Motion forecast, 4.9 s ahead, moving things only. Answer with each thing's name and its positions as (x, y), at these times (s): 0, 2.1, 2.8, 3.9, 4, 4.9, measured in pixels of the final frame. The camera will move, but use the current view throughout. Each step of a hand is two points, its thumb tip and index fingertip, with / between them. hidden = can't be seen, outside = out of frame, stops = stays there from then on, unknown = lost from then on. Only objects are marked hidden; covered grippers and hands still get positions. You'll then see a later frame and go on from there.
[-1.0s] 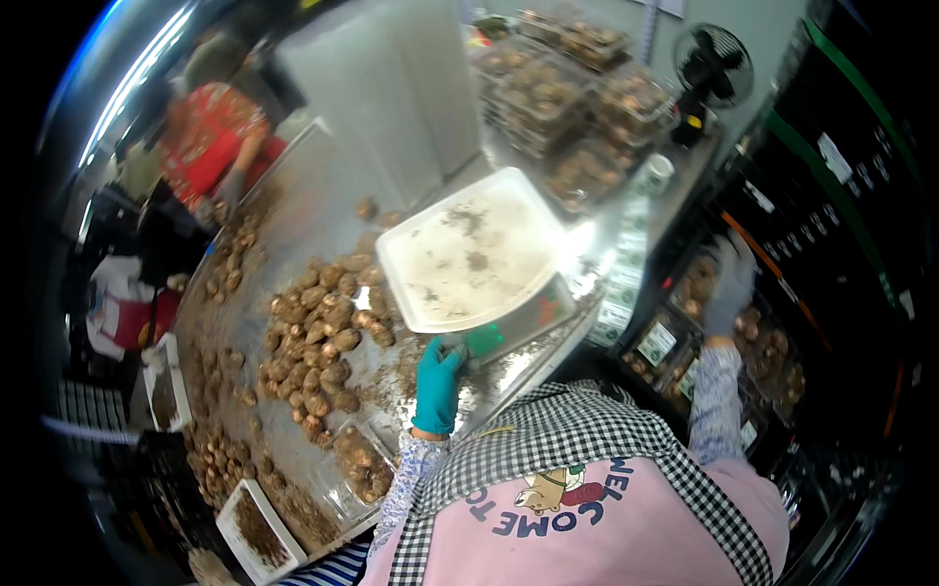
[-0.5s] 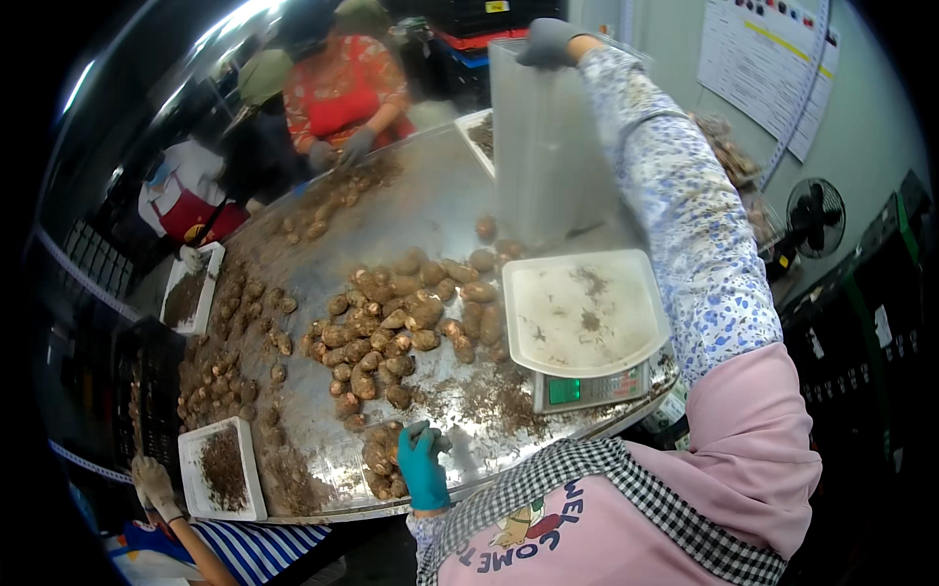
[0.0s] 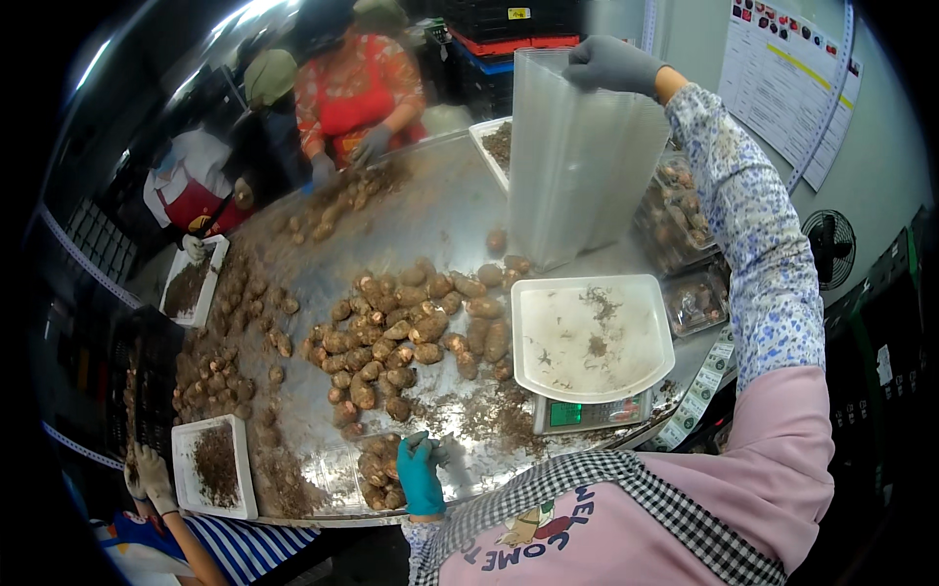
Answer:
clear plastic clamshell container: (587, 76) hidden (590, 337) stops
left hand: (425, 442)/(425, 434) (436, 438)/(439, 428) (456, 463)/(461, 452) (380, 387)/(366, 371) (381, 385)/(363, 367) (393, 465)/(390, 424)

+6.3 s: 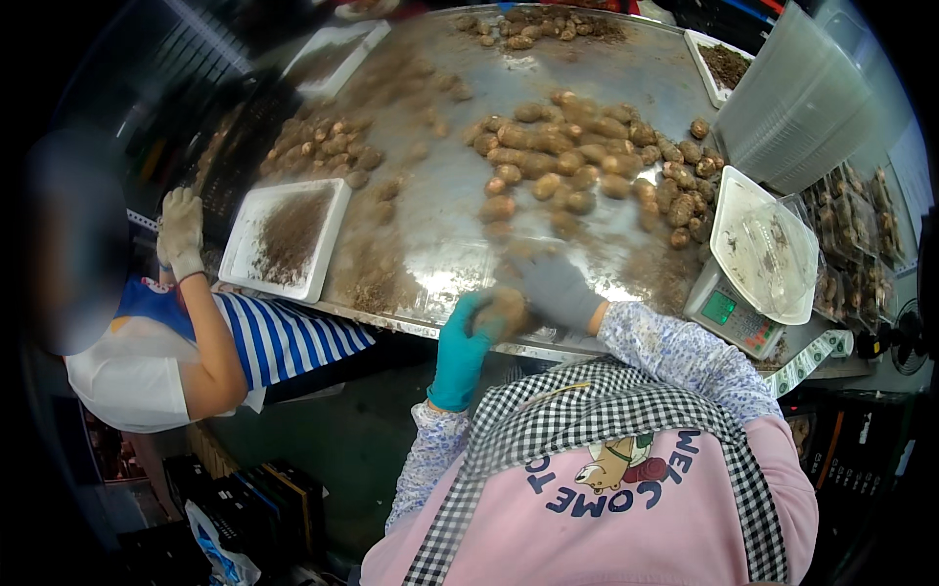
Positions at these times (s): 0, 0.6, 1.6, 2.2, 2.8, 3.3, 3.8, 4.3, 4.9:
long brown taro root: (502, 312) (525, 294) (753, 227) (764, 227) stops
round pink-tipped taro root: (568, 274) (587, 267) (767, 284) (779, 275) stops
oval brown taro root: (565, 312) (604, 305) (771, 244) (786, 245) stops
oblong pink-tipped taro root: hidden hidden hidden hidden hidden (544, 274) (759, 219) (779, 212) (779, 212)
plump brown taro root: hidden hidden hidden hidden hidden (580, 280) (781, 253) (772, 245) (772, 245)
left hand: (493, 316)/(491, 292) (498, 282)/(538, 276) (756, 224)/(750, 198) (559, 313)/(558, 296) (500, 298)/(502, 272) (525, 267)/(544, 271) (776, 232)/(752, 199) (669, 197)/(667, 180) (523, 311)/(511, 303)
right hand: (520, 288)/(509, 274) (610, 283)/(590, 254) (782, 272)/(797, 250) (715, 276)/(718, 255) (523, 306)/(514, 292) (617, 273)/(609, 264) (796, 277)/(810, 261) (787, 322)/(794, 311) (802, 311)/(804, 299)

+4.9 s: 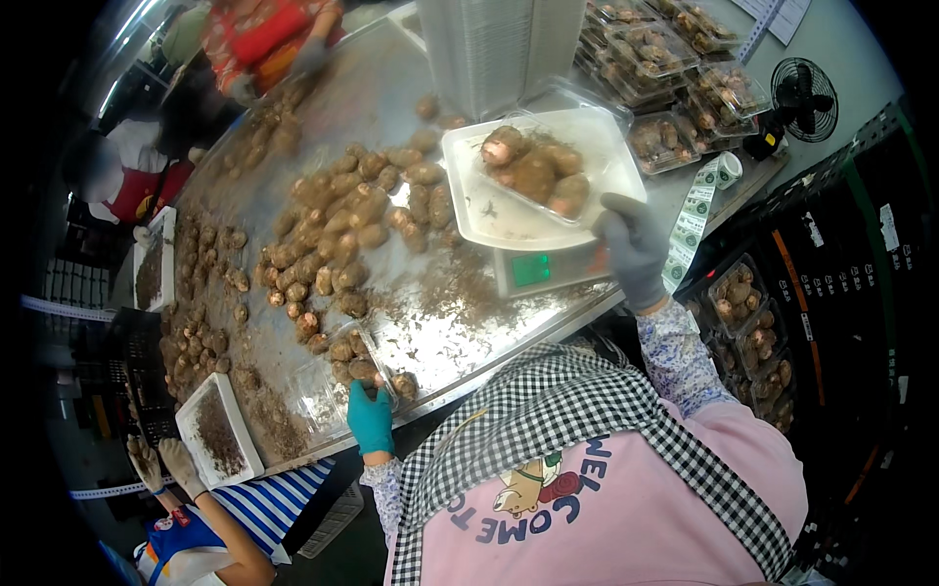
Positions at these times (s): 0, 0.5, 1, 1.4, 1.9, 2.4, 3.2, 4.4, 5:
oblong pink-tipped taro root: (503, 145) (499, 150) (402, 293) (384, 370) hidden hidden hidden hidden hidden
ridged brown taro root: hidden hidden hidden (336, 383) (340, 393) (396, 318) (519, 134) stops
left hand: (383, 386)/(371, 386) (361, 371)/(356, 370) (371, 388)/(360, 379) (329, 390)/(326, 380) (317, 401)/(325, 384) (370, 318)/(388, 300) (366, 228)/(362, 216) (325, 400)/(327, 397) (385, 380)/(361, 362)
right hand: (612, 215)/(606, 200) (519, 165)/(506, 121) (414, 280)/(398, 268) (377, 359)/(379, 357) (378, 369)/(378, 362) (428, 324)/(420, 296) (512, 322)/(515, 319) (451, 383)/(457, 378) (453, 369)/(459, 366)

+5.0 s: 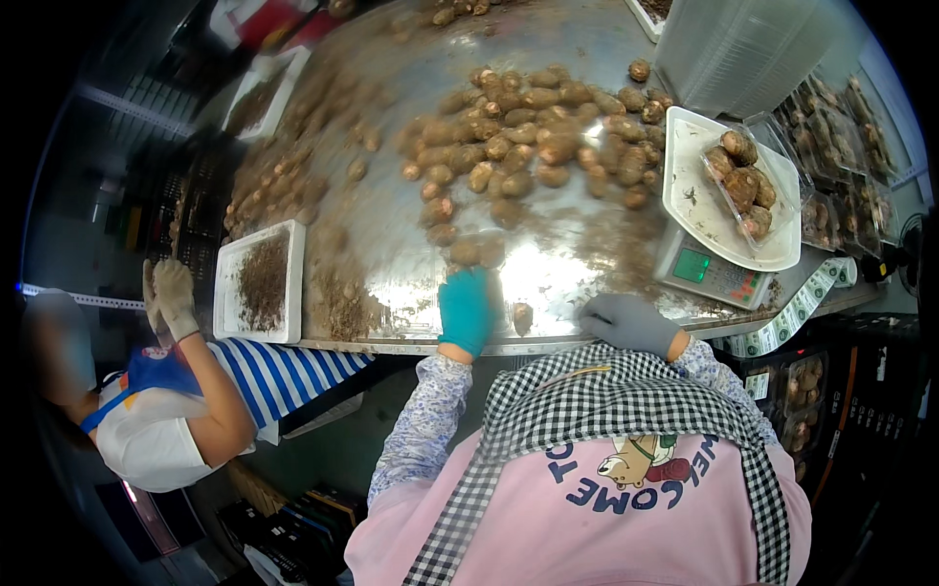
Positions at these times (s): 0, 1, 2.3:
plump brown taro root: (741, 188) (741, 188) (740, 253)
left hand: (488, 301)/(476, 273) (471, 265)/(465, 253) (730, 157)/(715, 137)
right hand: (587, 323)/(587, 322) (610, 325)/(609, 323) (766, 254)/(756, 233)

